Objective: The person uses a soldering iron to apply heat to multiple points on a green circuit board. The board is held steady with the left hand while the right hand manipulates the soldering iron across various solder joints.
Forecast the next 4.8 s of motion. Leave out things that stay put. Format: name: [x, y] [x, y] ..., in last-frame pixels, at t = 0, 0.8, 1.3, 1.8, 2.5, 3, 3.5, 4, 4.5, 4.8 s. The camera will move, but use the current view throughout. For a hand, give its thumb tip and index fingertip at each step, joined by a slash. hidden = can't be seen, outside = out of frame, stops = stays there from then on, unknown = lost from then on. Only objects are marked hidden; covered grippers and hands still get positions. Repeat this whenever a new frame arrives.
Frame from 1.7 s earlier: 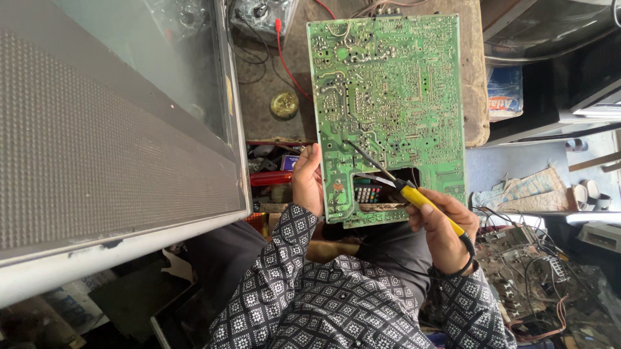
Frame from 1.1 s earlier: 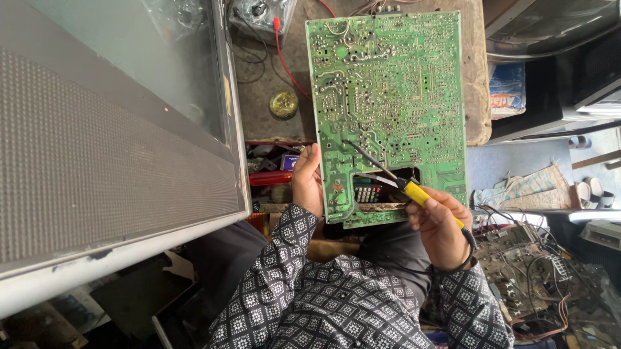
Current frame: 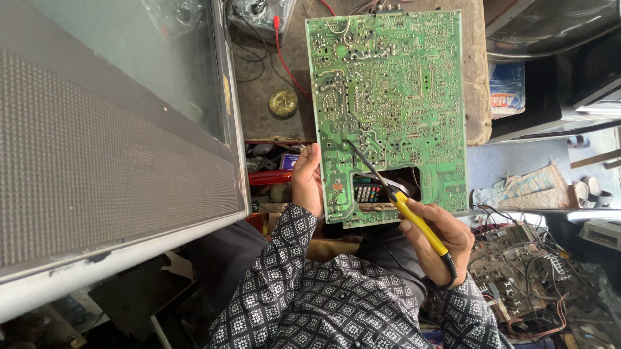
yellow soldering iron: [402, 204] [410, 197] [414, 194] [415, 196] [411, 196] [408, 199] [457, 193] [508, 167] [408, 212] [402, 211]
left hand: [313, 145]/[325, 152] [314, 143]/[329, 148] [313, 138]/[342, 141] [310, 141]/[342, 142] [310, 139]/[336, 141] [312, 140]/[331, 143] [309, 146]/[330, 147] [310, 140]/[330, 138] [317, 150]/[324, 158] [316, 151]/[324, 159]
right hand: [407, 223]/[411, 202] [427, 213]/[421, 194] [433, 209]/[424, 190] [434, 209]/[424, 193] [430, 210]/[419, 194] [425, 214]/[419, 198] [470, 205]/[471, 192] [506, 180]/[518, 164] [425, 225]/[421, 209] [418, 225]/[414, 210]

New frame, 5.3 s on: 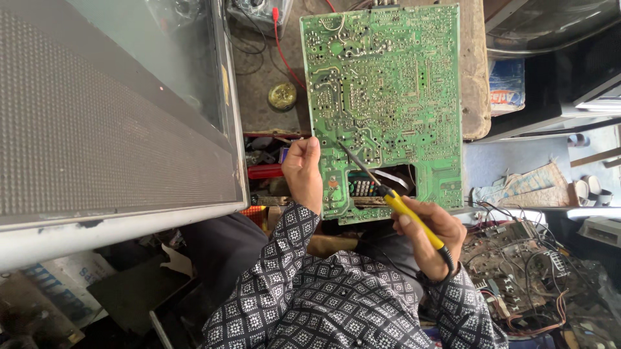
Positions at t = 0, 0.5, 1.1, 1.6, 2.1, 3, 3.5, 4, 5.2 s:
yellow soldering iron: [394, 201] [392, 199] [394, 197] [394, 197] [389, 199] [379, 203] stops
right hand: [407, 215]/[406, 199] [408, 213]/[402, 199] [414, 211]/[406, 197] [414, 210]/[405, 197] [406, 212]/[401, 198] [390, 217]/[390, 203] stops

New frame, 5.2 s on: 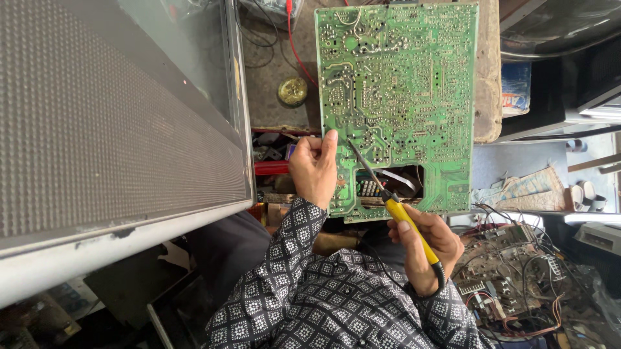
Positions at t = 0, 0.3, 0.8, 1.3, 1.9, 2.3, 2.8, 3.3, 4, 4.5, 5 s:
yellow soldering iron: [394, 207] [393, 207] [394, 207] [404, 206] [402, 205] [401, 202] [416, 195] [428, 188] [420, 192] stops
left hand: [333, 132]/[329, 148] [333, 134]/[328, 151] [332, 134]/[328, 150] [332, 134]/[327, 153] [332, 136]/[328, 154] [333, 135]/[327, 155] [315, 134]/[334, 138] [323, 127]/[349, 128] [317, 126]/[349, 130] [319, 127]/[349, 134] [319, 126]/[333, 150]
right hand: [406, 222]/[405, 208] [407, 221]/[405, 207] [407, 221]/[405, 209] [421, 222]/[419, 208] [418, 220]/[415, 206] [414, 222]/[415, 204] [436, 210]/[427, 195] [450, 201]/[439, 188] [441, 204]/[429, 191] [440, 207]/[428, 192] [438, 208]/[429, 195]

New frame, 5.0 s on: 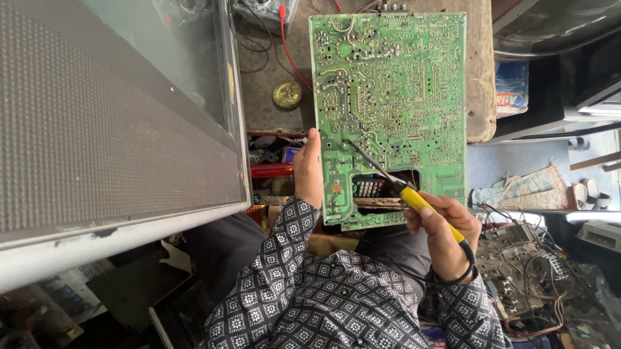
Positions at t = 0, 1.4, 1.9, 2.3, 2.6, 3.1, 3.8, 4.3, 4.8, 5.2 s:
yellow soldering iron: [409, 196] [406, 204] [400, 204] [396, 206] [404, 205] [395, 207] [405, 200] [408, 201] [406, 203] [399, 208]
left hand: [311, 129]/[325, 152] [328, 141]/[323, 165] stops
right hand: [428, 209]/[419, 196] [426, 218]/[420, 203] [414, 223]/[414, 205] [407, 229]/[408, 207] [412, 229]/[414, 207] [404, 235]/[404, 211] [418, 231]/[407, 202] [420, 221]/[421, 198] [422, 221]/[420, 203] [412, 229]/[413, 209]

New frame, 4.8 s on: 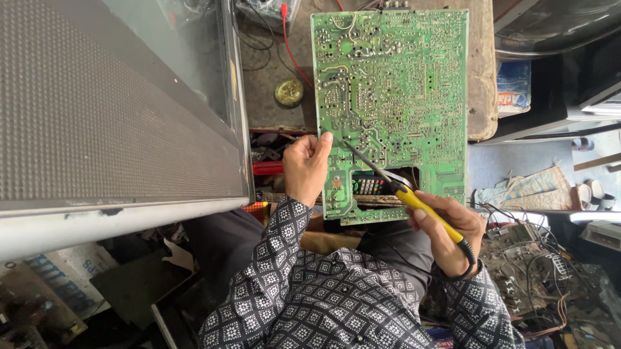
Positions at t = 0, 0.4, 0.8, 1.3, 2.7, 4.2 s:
left hand: [328, 134]/[322, 160] [328, 135]/[322, 159] [329, 135]/[323, 155] [328, 133]/[321, 155] [312, 130]/[333, 130] [312, 133]/[341, 136]
right hand: [421, 212]/[419, 195] [411, 219]/[412, 200] [416, 213]/[415, 196] [415, 210]/[415, 193] [419, 210]/[418, 193] [419, 215]/[419, 199]

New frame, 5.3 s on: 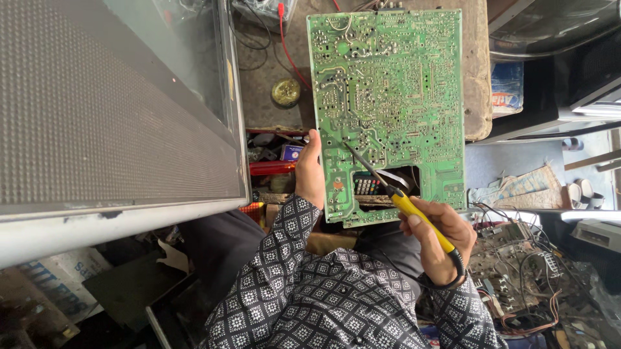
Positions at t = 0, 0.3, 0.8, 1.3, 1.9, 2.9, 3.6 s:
yellow soldering iron: [400, 199] [394, 204] [392, 204] stops
left hand: [311, 130]/[340, 136] [310, 131]/[340, 135] [310, 131]/[338, 136] [309, 130]/[337, 137] [309, 130]/[339, 135] [309, 130]/[335, 139] [325, 134]/[325, 157]
right hand: [416, 216]/[413, 201] [407, 220]/[406, 206] [404, 222]/[406, 209] [403, 222]/[404, 207] [406, 221]/[405, 209] [395, 225]/[398, 206] [400, 222]/[401, 205]

